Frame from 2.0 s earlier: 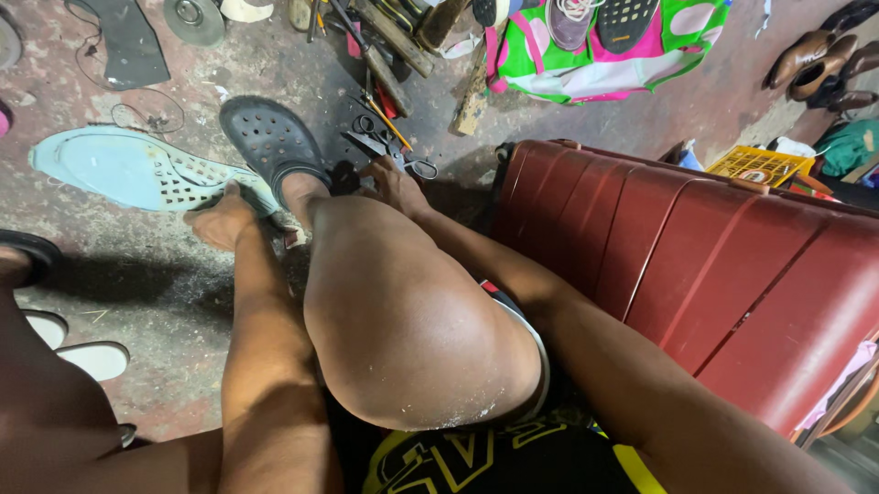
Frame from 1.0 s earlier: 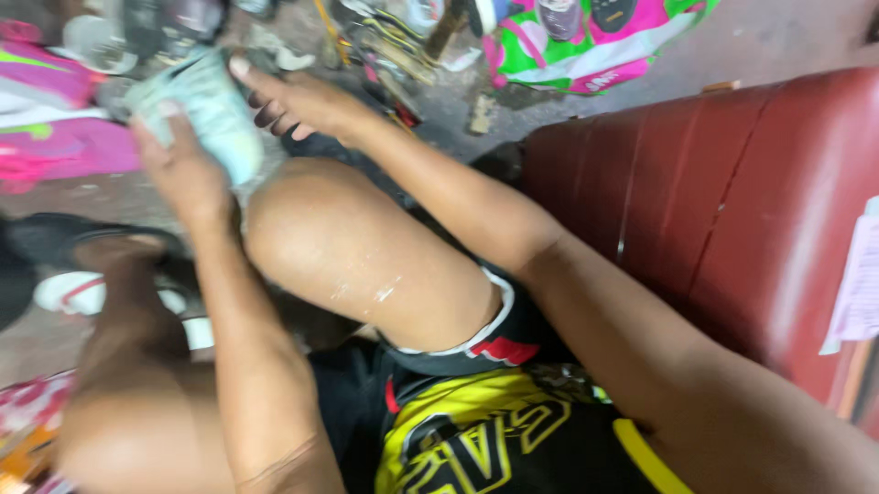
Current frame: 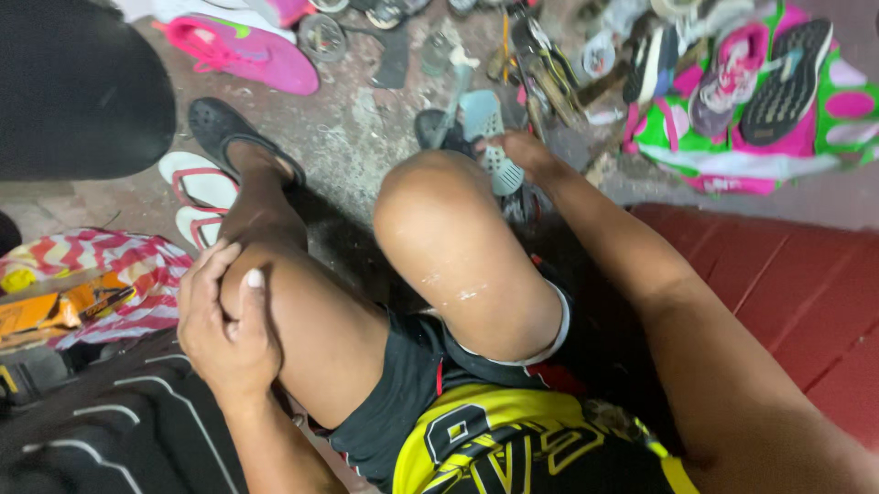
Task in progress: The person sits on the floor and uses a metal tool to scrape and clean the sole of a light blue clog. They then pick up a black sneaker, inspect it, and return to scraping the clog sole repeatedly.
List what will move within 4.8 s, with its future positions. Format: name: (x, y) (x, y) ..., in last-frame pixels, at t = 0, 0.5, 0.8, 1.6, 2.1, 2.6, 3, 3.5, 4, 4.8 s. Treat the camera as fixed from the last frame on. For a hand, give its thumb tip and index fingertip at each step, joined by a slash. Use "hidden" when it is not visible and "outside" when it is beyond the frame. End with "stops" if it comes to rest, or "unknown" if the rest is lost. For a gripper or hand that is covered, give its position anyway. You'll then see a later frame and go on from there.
light blue perforated shoe soles: (483, 134) (456, 116) (455, 114) (458, 122) (479, 69) (287, 110) (289, 118) (307, 174) outside hidden
left hand: (254, 275)/(234, 253) (249, 271)/(243, 257) (257, 252)/(249, 235) (269, 246)/(264, 230) (267, 231)/(251, 209) (282, 143)/(297, 94) (307, 171)/(338, 111) (243, 159)/(285, 113) (389, 153)/(373, 129) (392, 172)/(391, 155)
right hand: (477, 135)/(467, 142) (480, 115)/(473, 112) (444, 110)/(444, 122) (457, 112)/(460, 115) (491, 73)/(487, 59) (314, 168)/(334, 109) (330, 231)/(334, 147) (361, 216)/(356, 184) outside (630, 28)/(615, 39)

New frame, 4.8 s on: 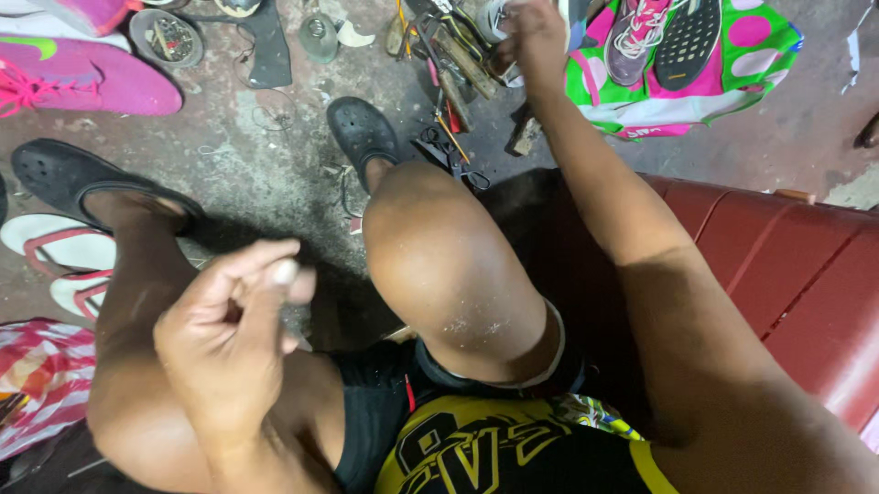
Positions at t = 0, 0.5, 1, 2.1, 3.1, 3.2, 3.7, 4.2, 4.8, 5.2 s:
black sneaker with white laces and loose outsole: (578, 19) (569, 28) (561, 37) (390, 135) (261, 163) (251, 176) (266, 209) (291, 193) (284, 200) (235, 218)
left hand: (279, 260)/(272, 237) (311, 271)/(277, 224) (289, 297)/(236, 248) (225, 338)/(185, 284) (253, 231)/(218, 194) (220, 223)/(231, 188) (223, 234)/(195, 214) (255, 226)/(234, 188) (247, 238)/(220, 186) (168, 251)/(177, 207)

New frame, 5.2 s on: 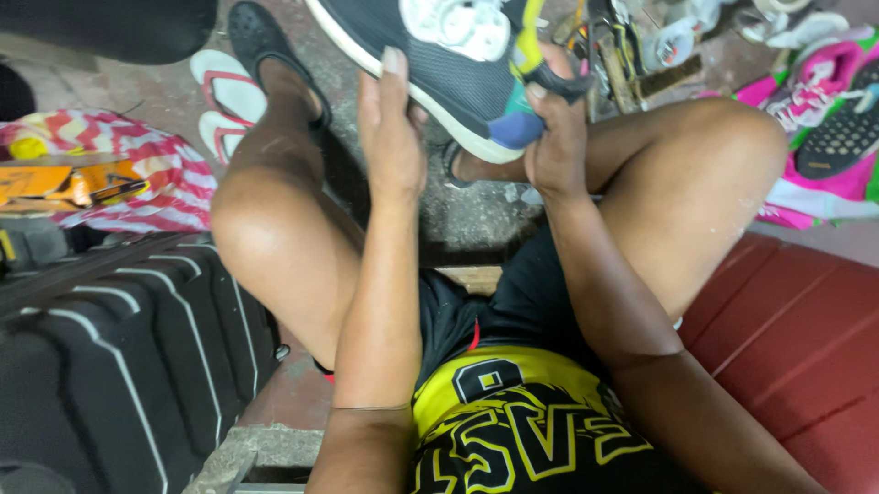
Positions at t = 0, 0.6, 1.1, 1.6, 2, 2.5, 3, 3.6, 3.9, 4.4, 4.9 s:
black sneaker with white laces and loose outsole: (446, 62) (444, 38) (421, 49) (375, 124) (391, 143) (448, 145) (469, 122) (481, 107) (491, 113) (515, 107) (531, 128)
left hand: (391, 60)/(406, 38) (396, 66)/(399, 24) (323, 75)/(331, 40) (341, 104)/(341, 63) (388, 106)/(391, 82) (394, 97)/(430, 84) (397, 82)/(435, 66) (414, 83)/(406, 52) (427, 79)/(421, 42) (529, 164)/(504, 81) (547, 206)/(543, 133)
right hand: (537, 94)/(528, 46) (554, 100)/(540, 27) (532, 106)/(531, 52) (458, 160)/(451, 128) (467, 157)/(464, 129) (497, 127)/(493, 115) (533, 96)/(505, 75) (514, 103)/(471, 100) (530, 90)/(459, 89) (571, 85)/(510, 73) (537, 122)/(511, 82)

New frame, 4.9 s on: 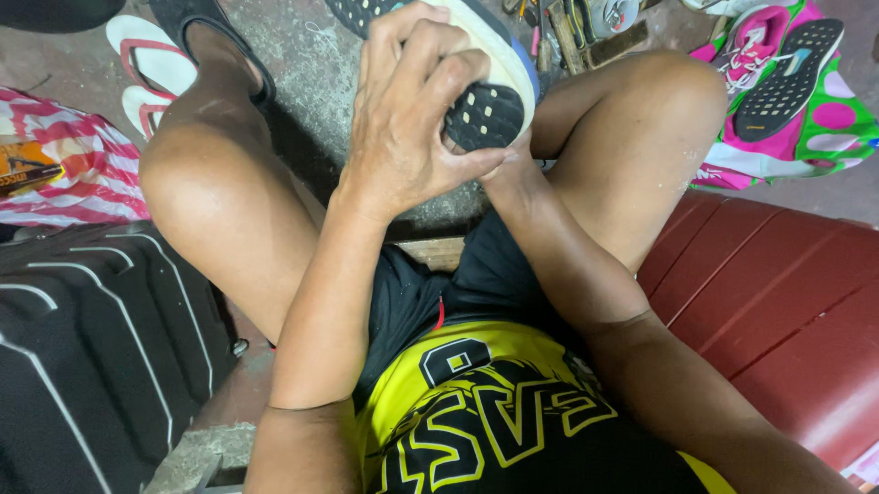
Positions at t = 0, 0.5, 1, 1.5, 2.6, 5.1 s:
black sneaker with white laces and loose outsole: (474, 71) (500, 66) (506, 46) (482, 43) (477, 16) (498, 52)
left hand: (495, 157)/(484, 67) (514, 146)/(477, 100) (496, 87)/(453, 64) (397, 50)/(394, 48) (316, 75)/(328, 97) (383, 120)/(362, 128)
right hand: (481, 68)/(452, 26) (484, 78)/(457, 52) (547, 25)/outside (510, 39)/(463, 10) outside unknown

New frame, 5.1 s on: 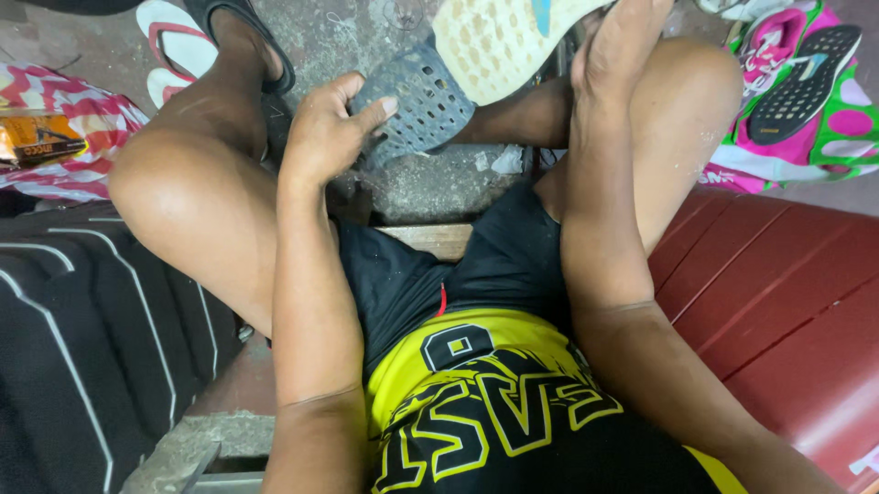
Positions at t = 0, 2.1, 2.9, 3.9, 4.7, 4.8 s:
black sneaker with white laces and loose outsole: (508, 38) (554, 32) (420, 6) (385, 113) (396, 107) (396, 106)
left hand: (392, 103)/(371, 112) (433, 87)/(413, 66) (313, 25)/(336, 12) (337, 53)/(313, 50) (382, 63)/(340, 53) (383, 68)/(336, 55)

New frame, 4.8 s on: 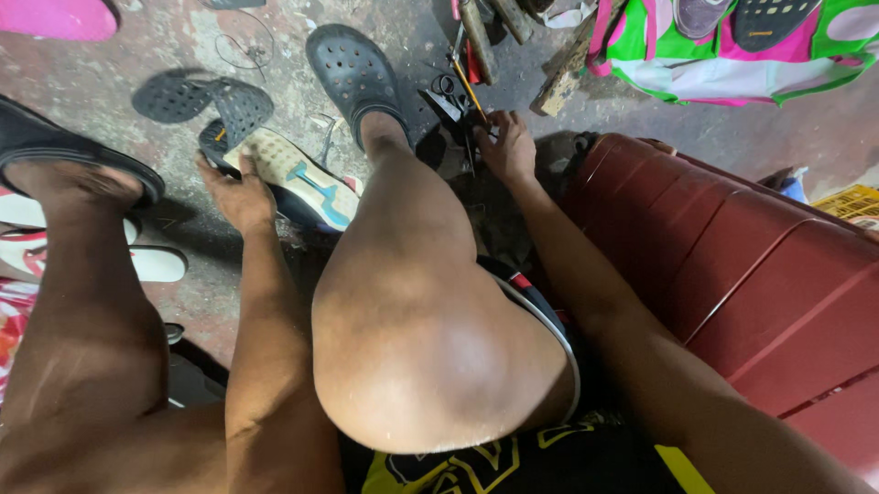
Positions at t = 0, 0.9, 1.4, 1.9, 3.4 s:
left hand: (246, 138)/(183, 143) (274, 58)/(283, 55) (322, 82)/(323, 78) (318, 71)/(318, 66) (366, 51)/(373, 38)
right hand: (474, 124)/(488, 112) (451, 132)/(459, 126) (500, 130)/(498, 134) (444, 174)/(441, 144) (389, 55)/(386, 49)

